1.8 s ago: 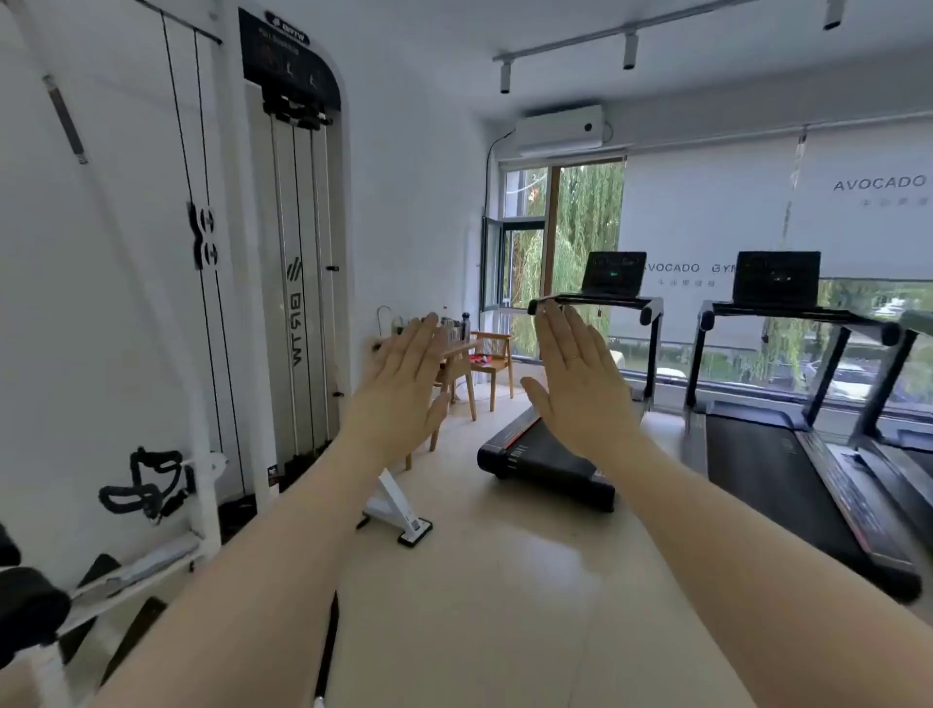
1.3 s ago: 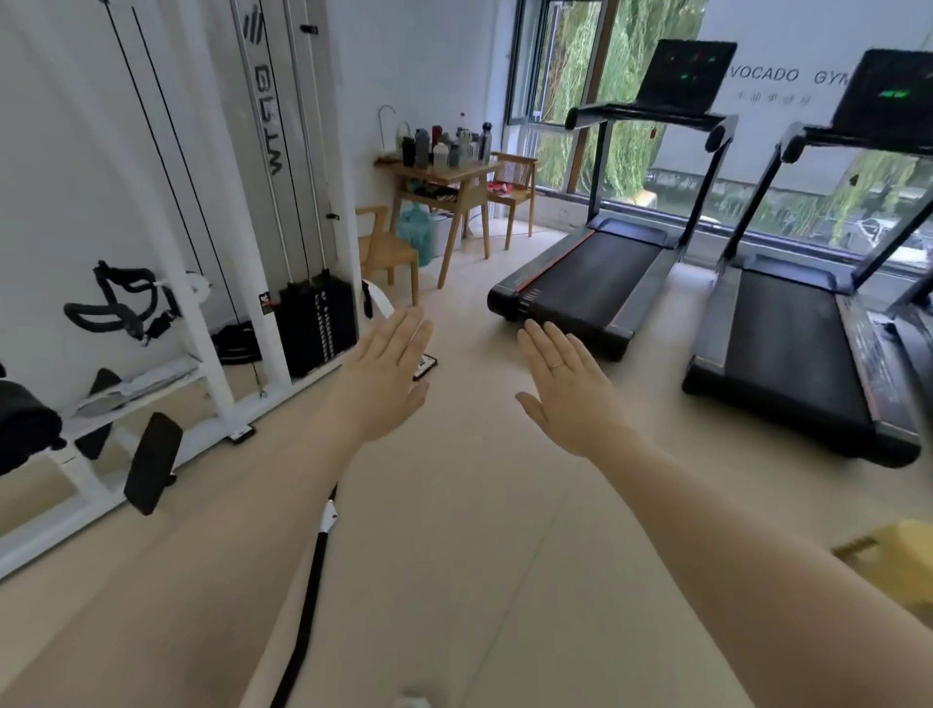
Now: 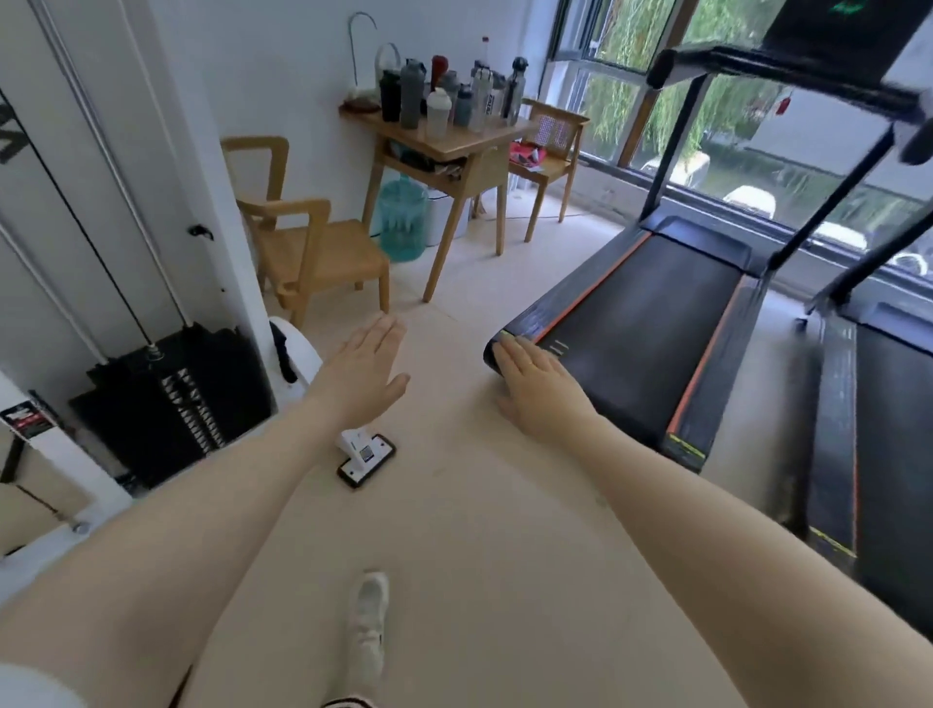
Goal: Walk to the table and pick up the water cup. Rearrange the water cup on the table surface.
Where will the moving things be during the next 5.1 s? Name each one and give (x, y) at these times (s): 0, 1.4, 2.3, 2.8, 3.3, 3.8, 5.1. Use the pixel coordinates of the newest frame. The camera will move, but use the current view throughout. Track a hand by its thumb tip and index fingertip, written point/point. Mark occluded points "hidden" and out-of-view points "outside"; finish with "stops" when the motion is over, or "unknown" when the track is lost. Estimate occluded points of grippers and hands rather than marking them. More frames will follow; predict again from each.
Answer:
smoky square DODGE water bottle: (515, 90) (515, 90) (515, 90) (515, 90) (516, 84) (528, 71) (516, 54)
clear shaker with gray lid and dark logo: hidden (492, 92) (492, 92) (492, 92) (504, 78) (518, 56) (498, 80)
left hand: (406, 365)/(400, 311) (482, 124)/(482, 113) (515, 57)/(515, 54) (504, 56)/(500, 45) (512, 67)/(505, 63) (535, 61)/(522, 53) (525, 47)/(507, 46)
right hand: (493, 389)/(497, 331) (496, 152)/(501, 141) (515, 84)/(512, 81) (516, 57)/(513, 49) (518, 86)/(515, 76) (529, 78)/(521, 69) (502, 75)/(492, 58)

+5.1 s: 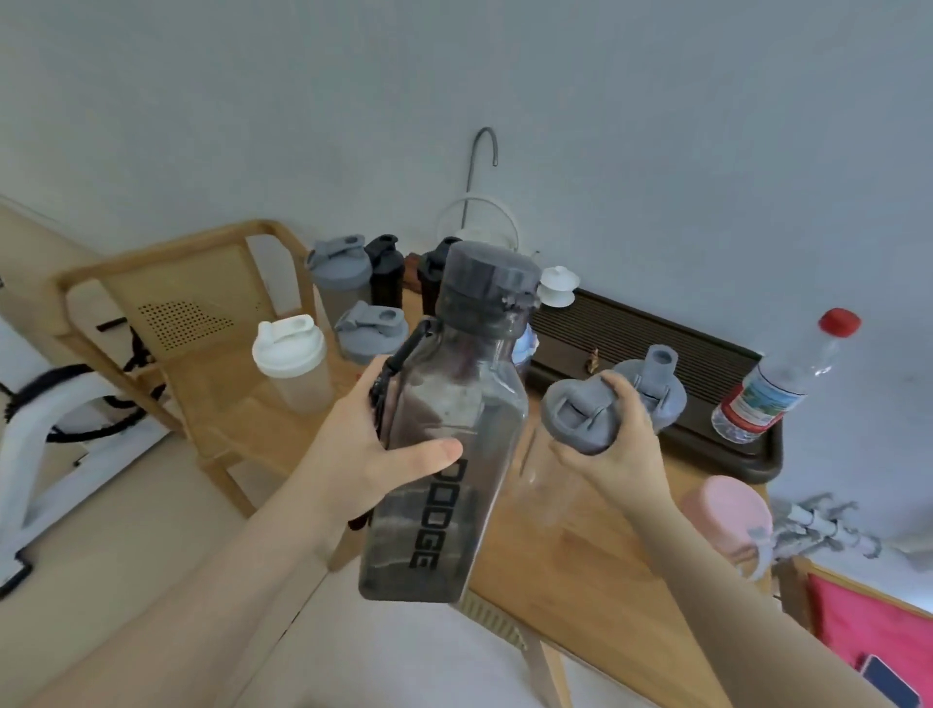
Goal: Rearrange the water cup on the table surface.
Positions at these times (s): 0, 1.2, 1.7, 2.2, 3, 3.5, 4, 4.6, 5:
smoky square DODGE water bottle: (445, 431) (271, 58) (354, 159) (380, 209) (357, 206) stops
clear shaker with gray lid and dark logo: (566, 445) (374, 108) (416, 187) (418, 227) (395, 244) (397, 256) (396, 264) (399, 287) (399, 287)
short black shaker: (385, 273) (385, 273) (385, 273) (385, 273) (385, 273) (365, 279) (358, 277) (368, 268) (350, 251)
left hand: (459, 444)/(443, 368) (279, 55)/(257, 33) (355, 173)/(357, 144) (373, 234)/(370, 212) (332, 243)/(349, 211) (323, 288)/(356, 263) (320, 298)/(353, 262) (339, 287)/(373, 255) (338, 199)/(343, 168)
right hand: (549, 441)/(595, 371) (351, 80)/(410, 38) (394, 186)/(430, 153) (393, 229)/(434, 197) (360, 228)/(410, 225) (371, 259)/(401, 218) (367, 272)/(398, 223) (425, 224)/(455, 211) (402, 218)/(429, 203)

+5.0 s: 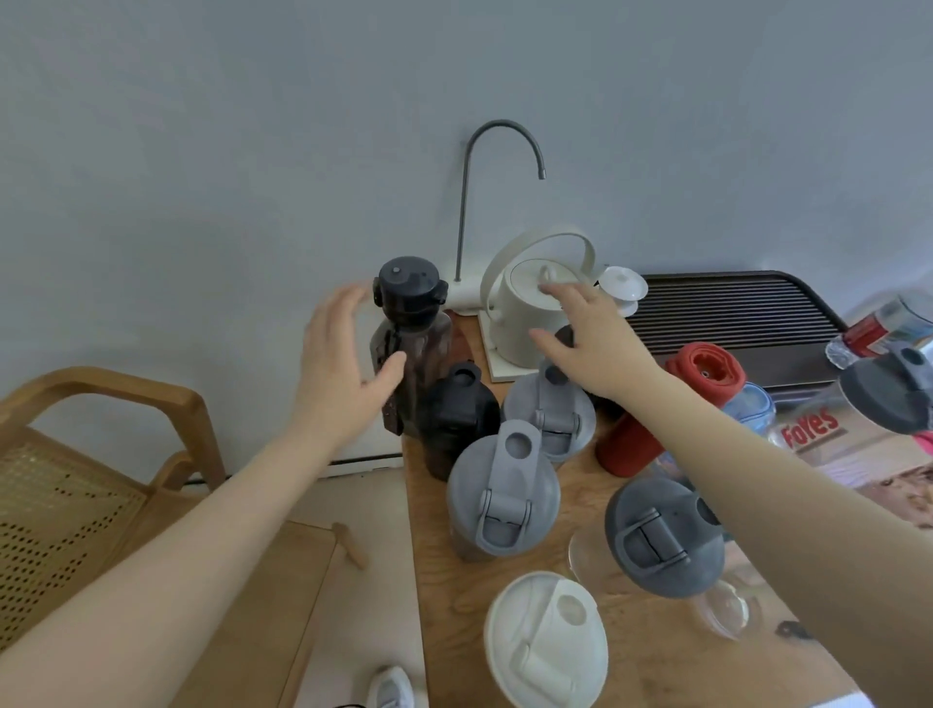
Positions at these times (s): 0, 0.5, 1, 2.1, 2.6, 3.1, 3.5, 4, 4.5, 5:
clear shaker with gray lid and dark logo: (550, 416) (550, 416) (550, 416) (550, 416) (529, 427) (587, 524) (617, 528) stops
short black shaker: (458, 419) (458, 419) (458, 419) (458, 419) (458, 419) (458, 419) (458, 419) (454, 428) (454, 459) (458, 458)
tall black shaker: (576, 350) (576, 350) (576, 350) (576, 350) (576, 350) (576, 350) (576, 350) (576, 350) (576, 350) (565, 382)
tall frosted gray shaker: (501, 493) (501, 493) (501, 486) (504, 531) stops
clear shaker with gray lid and red lettering: (652, 537) (652, 537) (650, 537) (696, 628) stops
translucent shaker with white lid: (545, 642) (545, 642) (545, 642) (572, 668) (566, 689) (546, 693) (542, 681) stops
left hand: (399, 344)/(364, 282) (436, 367)/(383, 322) (540, 582)/(498, 425) outside/(606, 618) outside/(622, 616) outside/(582, 643) (559, 620)/(555, 544) (444, 359)/(371, 290) (448, 349)/(404, 297) (453, 376)/(406, 294)
right hand: (531, 328)/(541, 282) (521, 380)/(512, 352) (643, 572)/(599, 455) (663, 570)/(627, 461) (536, 471)/(516, 370) (626, 551)/(558, 459) (596, 494)/(570, 424) (464, 452)/(433, 374) (476, 447)/(448, 422) (548, 357)/(601, 313)

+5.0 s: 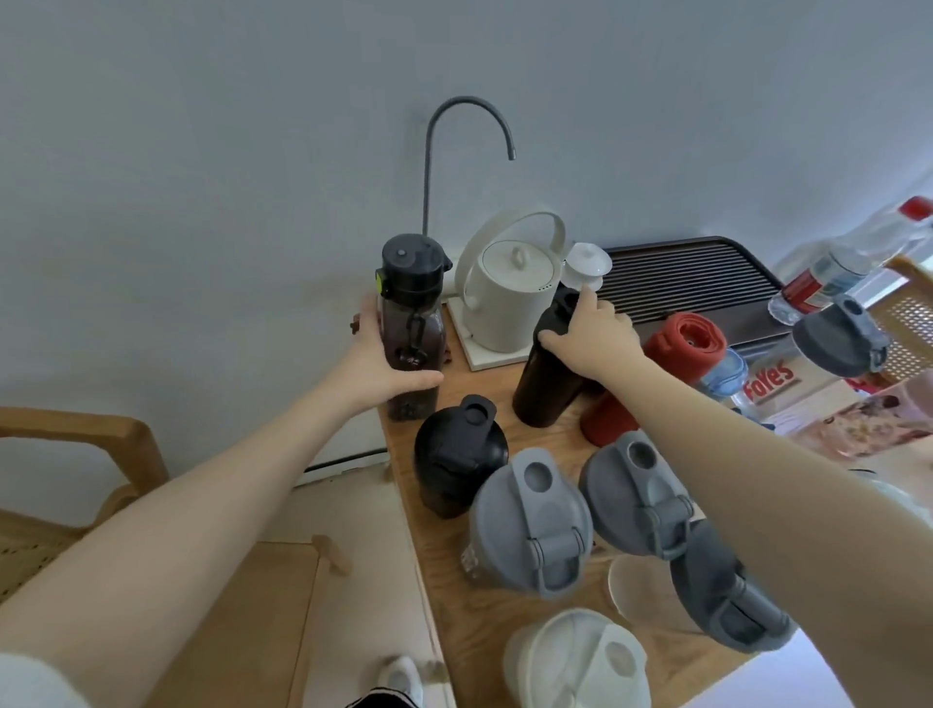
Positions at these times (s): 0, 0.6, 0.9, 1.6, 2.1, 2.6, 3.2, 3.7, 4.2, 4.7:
smoky square DODGE water bottle: (413, 328) (406, 331) (406, 331) (398, 327) (387, 329) stops
short black shaker: (459, 458) (459, 458) (459, 458) (459, 458) (549, 395) (550, 381) (531, 403) (533, 423) stops
tall black shaker: (553, 365) (472, 347) (466, 341) (467, 339) (467, 339) (472, 343) (473, 343) (486, 361) stops
tall frosted gray shaker: (528, 526) (528, 526) (528, 526) (528, 526) (528, 526) (528, 526) (528, 526) (532, 523) (530, 524) (584, 561)
clear shaker with gray lid and red lettering: (707, 587) (707, 587) (707, 587) (707, 587) (707, 587) (707, 587) (707, 587) (707, 587) (704, 579) (690, 575)
left hand: (445, 373)/(382, 290) (433, 360)/(404, 310) (428, 359)/(401, 302) (429, 355)/(383, 279) (449, 387)/(428, 290) (472, 343)/(505, 281) (488, 361)/(502, 301) (570, 600)/(565, 461) (594, 594)/(561, 445) (663, 621)/(594, 471)
right hand: (537, 342)/(583, 293) (448, 322)/(493, 288) (465, 290)/(490, 291) (464, 408)/(471, 404) (551, 355)/(537, 351) (547, 395)/(556, 328) (533, 399)/(531, 353) (643, 434)/(623, 403) (742, 577)/(716, 487) (716, 651)/(762, 518)

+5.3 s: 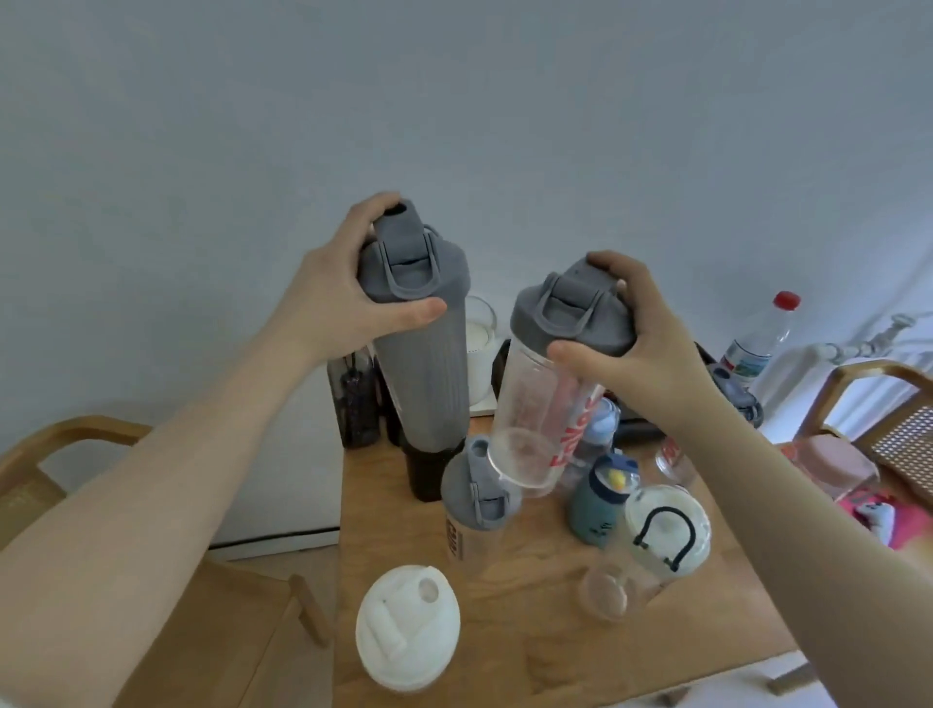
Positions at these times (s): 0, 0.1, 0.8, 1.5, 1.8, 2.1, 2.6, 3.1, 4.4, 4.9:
short black shaker: (430, 470) (430, 470) (430, 470) (430, 470) (430, 470) (430, 470) (440, 434) (414, 440) (378, 430) (434, 432)
tall frosted gray shaker: (420, 328) (424, 285) (458, 304) (473, 360) (473, 362) (475, 359) (454, 349) stops
clear shaker with gray lid and red lettering: (557, 377) (538, 330) (535, 272) (535, 315) (535, 325) (535, 319) (539, 265) (471, 307) hidden (377, 408)
left hand: (447, 309)/(415, 194) (450, 260)/(422, 155) (479, 304)/(462, 236) (491, 371)/(470, 319) (477, 378)/(468, 316) (483, 378)/(468, 310) (465, 436)/(441, 378) (429, 443)/(412, 369) (385, 431)/(383, 338) (415, 396)/(389, 347)
right hand: (545, 348)/(581, 253) (523, 300)/(561, 213) (522, 258)/(559, 211) (531, 312)/(549, 267) (534, 325)/(549, 276) (534, 320)/(550, 269) (544, 256)/(555, 198) (469, 305)/(475, 240) (397, 351)/(386, 341) (407, 403)/(420, 384)

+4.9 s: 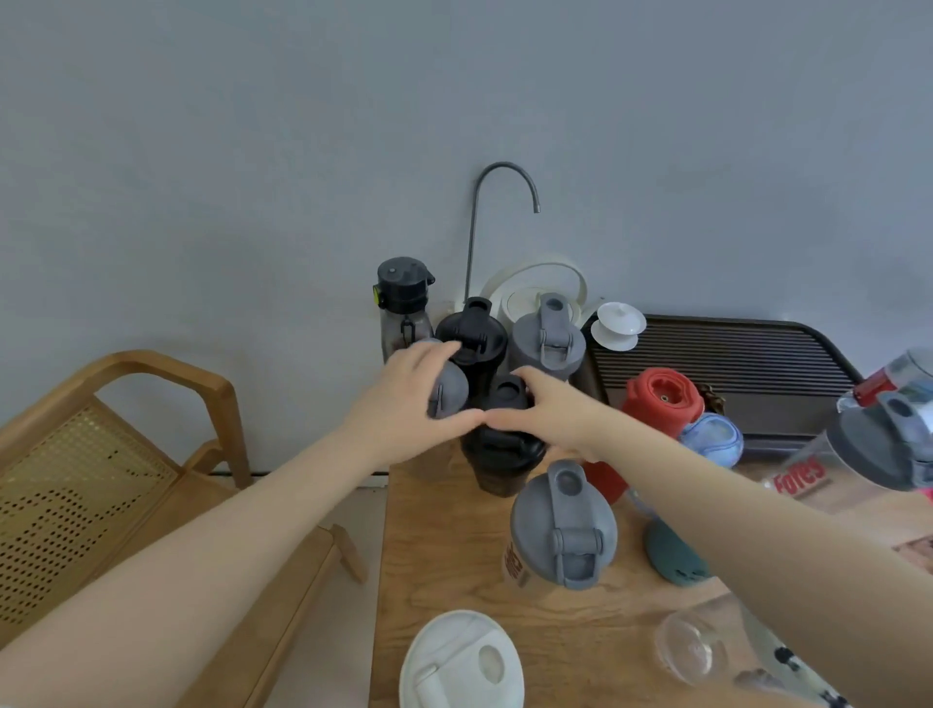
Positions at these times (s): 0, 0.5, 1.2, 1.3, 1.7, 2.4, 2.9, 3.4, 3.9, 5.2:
short black shaker: (503, 441) (497, 437) (476, 466) stops
tall black shaker: (472, 343) (472, 343) (472, 343) (472, 343) (475, 358) (475, 355) (479, 352) (482, 349) (496, 304) (551, 387)
tall frosted gray shaker: (547, 343) (547, 343) (547, 343) (547, 343) (533, 363) (535, 371) (532, 390) (539, 384) (549, 381) (486, 361)
clear shaker with gray lid and red lettering: (437, 406) (433, 411) (415, 430) (411, 438) stops
left hand: (490, 408)/(460, 334) (455, 427)/(432, 350) (440, 407)/(412, 343) (444, 376)/(428, 327) (477, 358)/(495, 304) (485, 367)/(477, 302) (490, 369)/(480, 298) (484, 339)/(490, 323) (554, 359)/(537, 365) (505, 373)/(496, 285)
right hand: (478, 412)/(492, 381) (485, 438)/(508, 370) (470, 478)/(459, 402) (467, 422)/(474, 369) (511, 360)/(547, 289) (517, 374)/(534, 298) (500, 375)/(531, 313) (470, 318)/(461, 293) (498, 304)/(490, 269) (560, 385)/(533, 333)

